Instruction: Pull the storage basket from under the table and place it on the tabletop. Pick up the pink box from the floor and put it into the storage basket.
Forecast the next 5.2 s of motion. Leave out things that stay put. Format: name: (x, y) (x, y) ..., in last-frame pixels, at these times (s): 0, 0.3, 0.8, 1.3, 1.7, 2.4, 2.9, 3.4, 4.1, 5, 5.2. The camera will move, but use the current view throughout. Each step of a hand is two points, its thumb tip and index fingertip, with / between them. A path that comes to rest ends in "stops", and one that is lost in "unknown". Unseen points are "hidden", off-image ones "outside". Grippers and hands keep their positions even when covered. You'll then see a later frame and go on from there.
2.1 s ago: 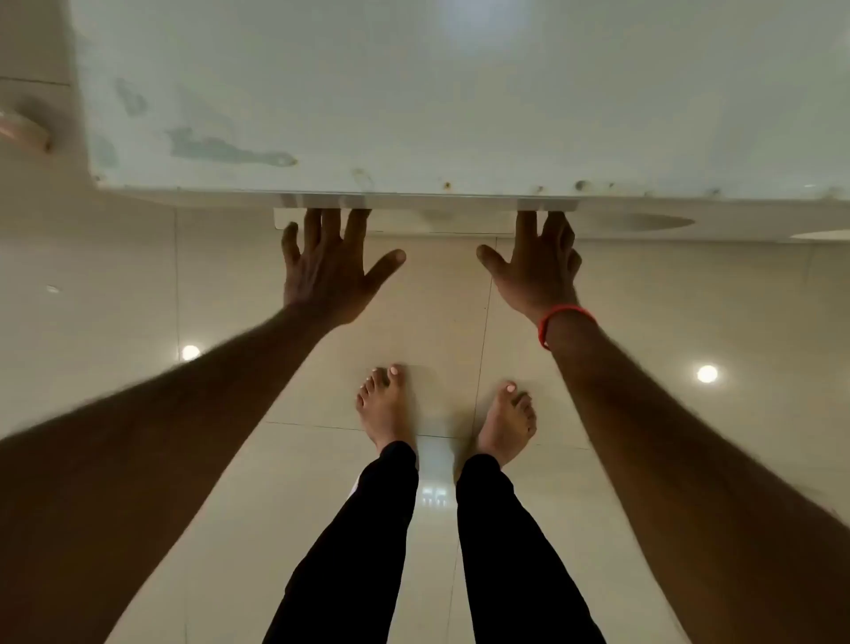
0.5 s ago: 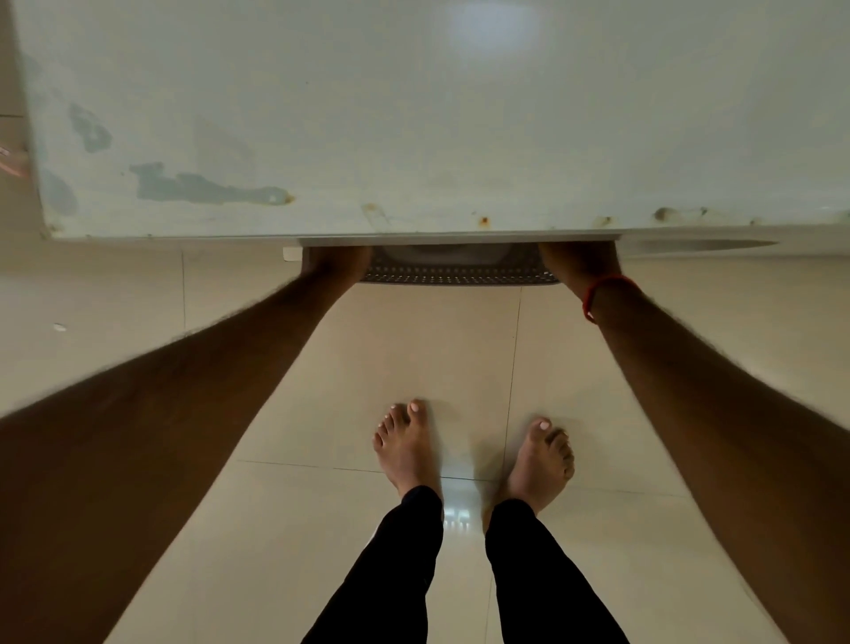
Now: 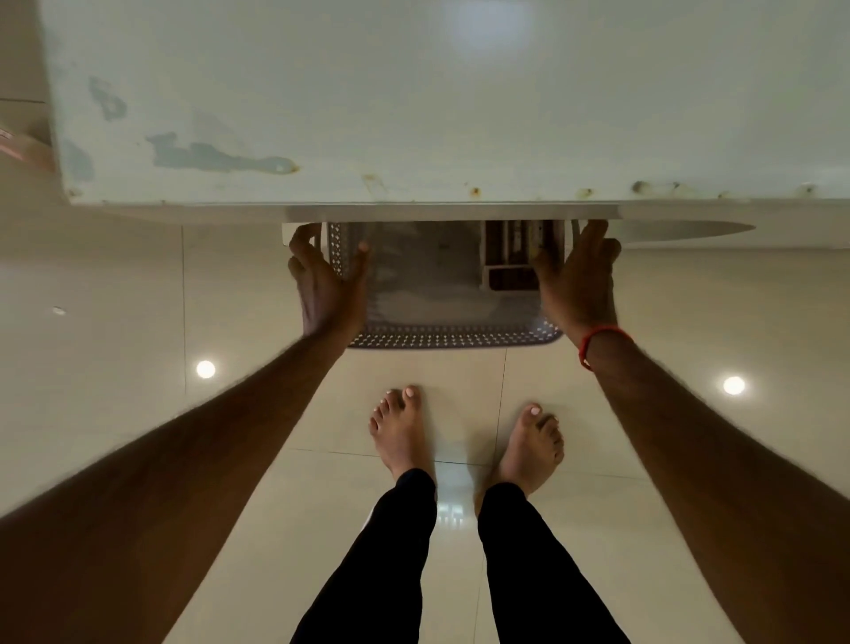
gray perforated storage basket: (445, 272) (447, 296) (456, 354) (488, 415) (517, 471) (574, 133) outside outside outside stops
right hand: (543, 240)/(588, 209) (543, 289)/(604, 257) (605, 380)/(634, 352) (697, 466)/(726, 434) (784, 555)/outside outside outside outside unknown

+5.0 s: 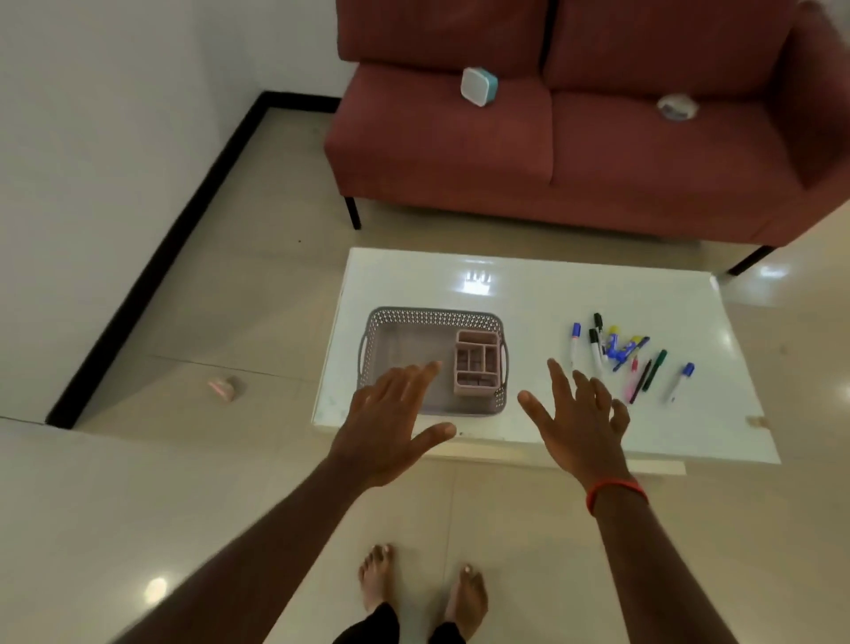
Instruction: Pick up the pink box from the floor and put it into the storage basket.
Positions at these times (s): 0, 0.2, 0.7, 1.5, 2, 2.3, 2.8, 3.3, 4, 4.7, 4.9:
left hand: (449, 418)/(432, 361) (454, 426)/(431, 358) (475, 447)/(443, 369) (428, 461)/(390, 387) (252, 514)/(215, 431) (107, 566)/(82, 485) outside outside outside outside (6, 275)/outside
right hand: (525, 394)/(553, 361) (522, 425)/(552, 375) (539, 418)/(565, 355) (475, 418)/(487, 364) (294, 466)/(320, 392) (132, 532)/(177, 440) (36, 475)/(77, 400) (20, 366)/(57, 318) outside/(3, 263) (17, 277)/(44, 247) (29, 267)/(54, 242)

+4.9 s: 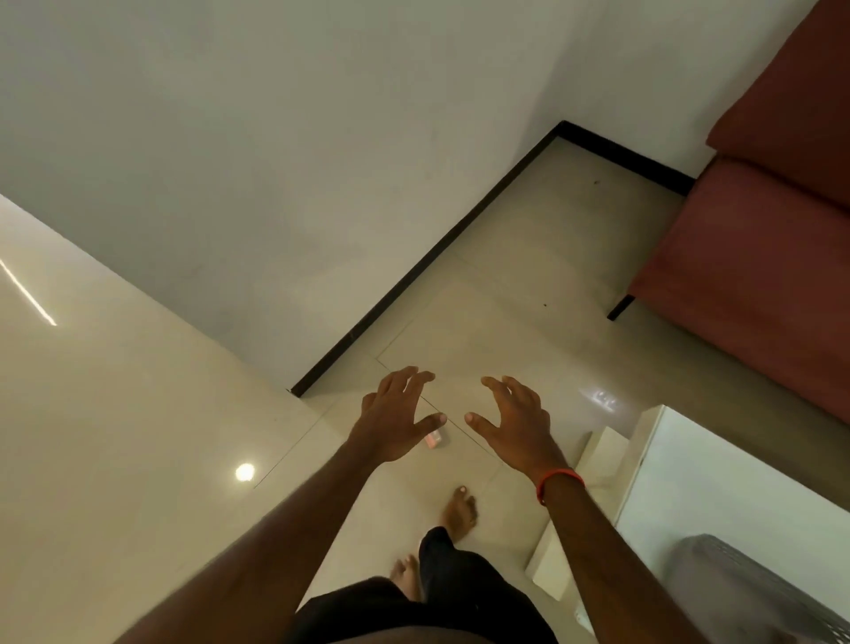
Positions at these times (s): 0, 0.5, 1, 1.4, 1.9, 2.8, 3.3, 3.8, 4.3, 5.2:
small pink box: (433, 437) (433, 437) (433, 437) (433, 437) (431, 432) (463, 398) (510, 392) (567, 423) (681, 515) (691, 617)
left hand: (446, 416)/(430, 377) (443, 393)/(427, 367) (432, 401)/(424, 386) (429, 415)/(422, 404) (431, 425)/(425, 415) (455, 389)/(457, 388) (500, 381)/(502, 381) (562, 407)/(567, 403) (671, 499)/(680, 494) (691, 605)/(695, 596)
right hand: (468, 415)/(483, 380) (454, 372)/(468, 354) (442, 390)/(454, 380) (436, 419)/(449, 416) (430, 443)/(442, 423) (475, 400)/(474, 393) (502, 388)/(526, 381) (551, 422)/(584, 408) (659, 509)/(705, 506) (678, 601)/(702, 604)

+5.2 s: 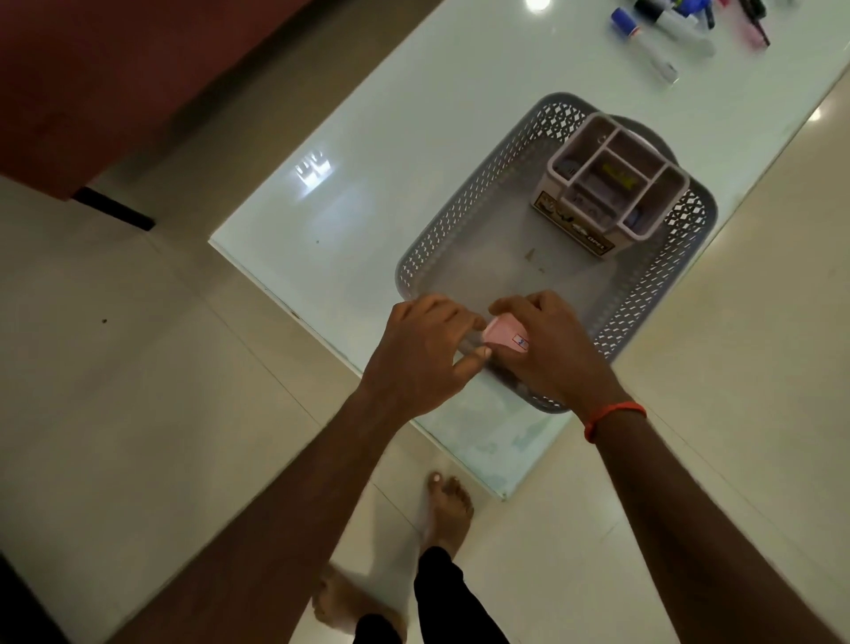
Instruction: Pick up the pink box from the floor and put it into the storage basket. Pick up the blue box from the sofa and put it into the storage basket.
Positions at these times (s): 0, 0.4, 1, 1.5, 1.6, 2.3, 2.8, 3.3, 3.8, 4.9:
small pink box: (506, 337) (515, 346) (532, 370) (532, 370) (532, 370) (532, 370) (532, 370) hidden hidden hidden
left hand: (486, 348)/(477, 327) (474, 363)/(469, 335) (283, 477)/(295, 425) unknown
right hand: (485, 351)/(492, 309) (493, 355)/(505, 310) (291, 487)/(315, 401) unknown

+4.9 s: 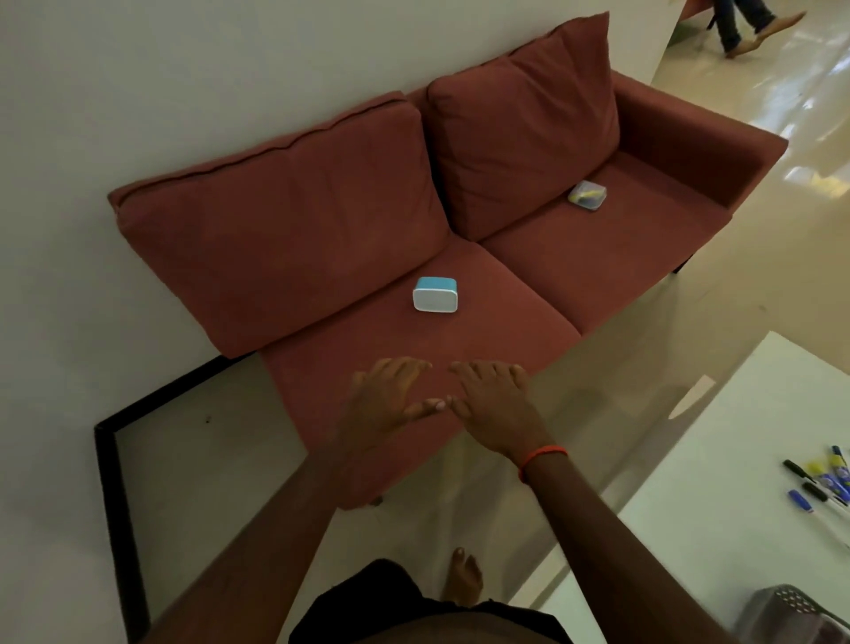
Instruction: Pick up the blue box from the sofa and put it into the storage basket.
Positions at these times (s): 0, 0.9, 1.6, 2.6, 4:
blue box with pale lid: (436, 295) (436, 295) (436, 295) (444, 269) (576, 262)
left hand: (441, 399)/(428, 364) (451, 283)/(442, 276) (435, 273)/(424, 273) (438, 253)/(425, 254) (575, 245)/(566, 229)
right hand: (450, 397)/(452, 366) (464, 282)/(472, 265) (452, 279)/(457, 269) (459, 266)/(458, 249) (586, 266)/(619, 242)

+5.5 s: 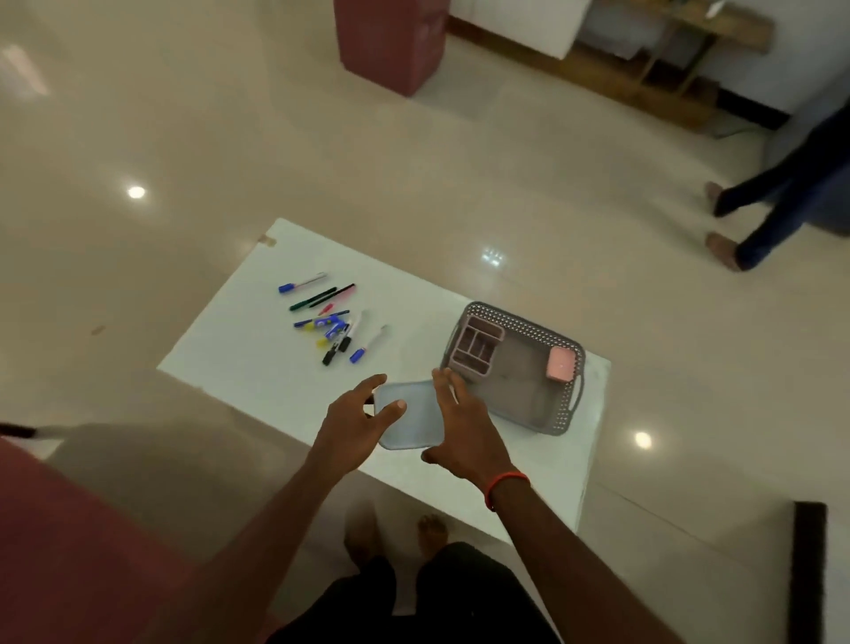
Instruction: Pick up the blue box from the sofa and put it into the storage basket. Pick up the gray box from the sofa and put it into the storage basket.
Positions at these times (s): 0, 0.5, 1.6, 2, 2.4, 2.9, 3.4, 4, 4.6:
blue box with pale lid: (409, 414) (511, 402) (550, 399) (552, 396) (547, 399) (547, 399) (547, 399) hidden hidden
left hand: (400, 398)/(381, 374) (501, 393)/(493, 379) (561, 393)/(558, 379) (532, 395)/(527, 375) (504, 406)/(497, 377) (437, 432)/(419, 393) (216, 475)/(197, 438) outside outside
right hand: (420, 455)/(439, 369) (501, 431)/(536, 387) (519, 409)/(551, 402) (520, 399)/(541, 386) (525, 397)/(546, 375) (453, 417)/(467, 382) (240, 463)/(260, 410) (21, 533)/(42, 473) outside

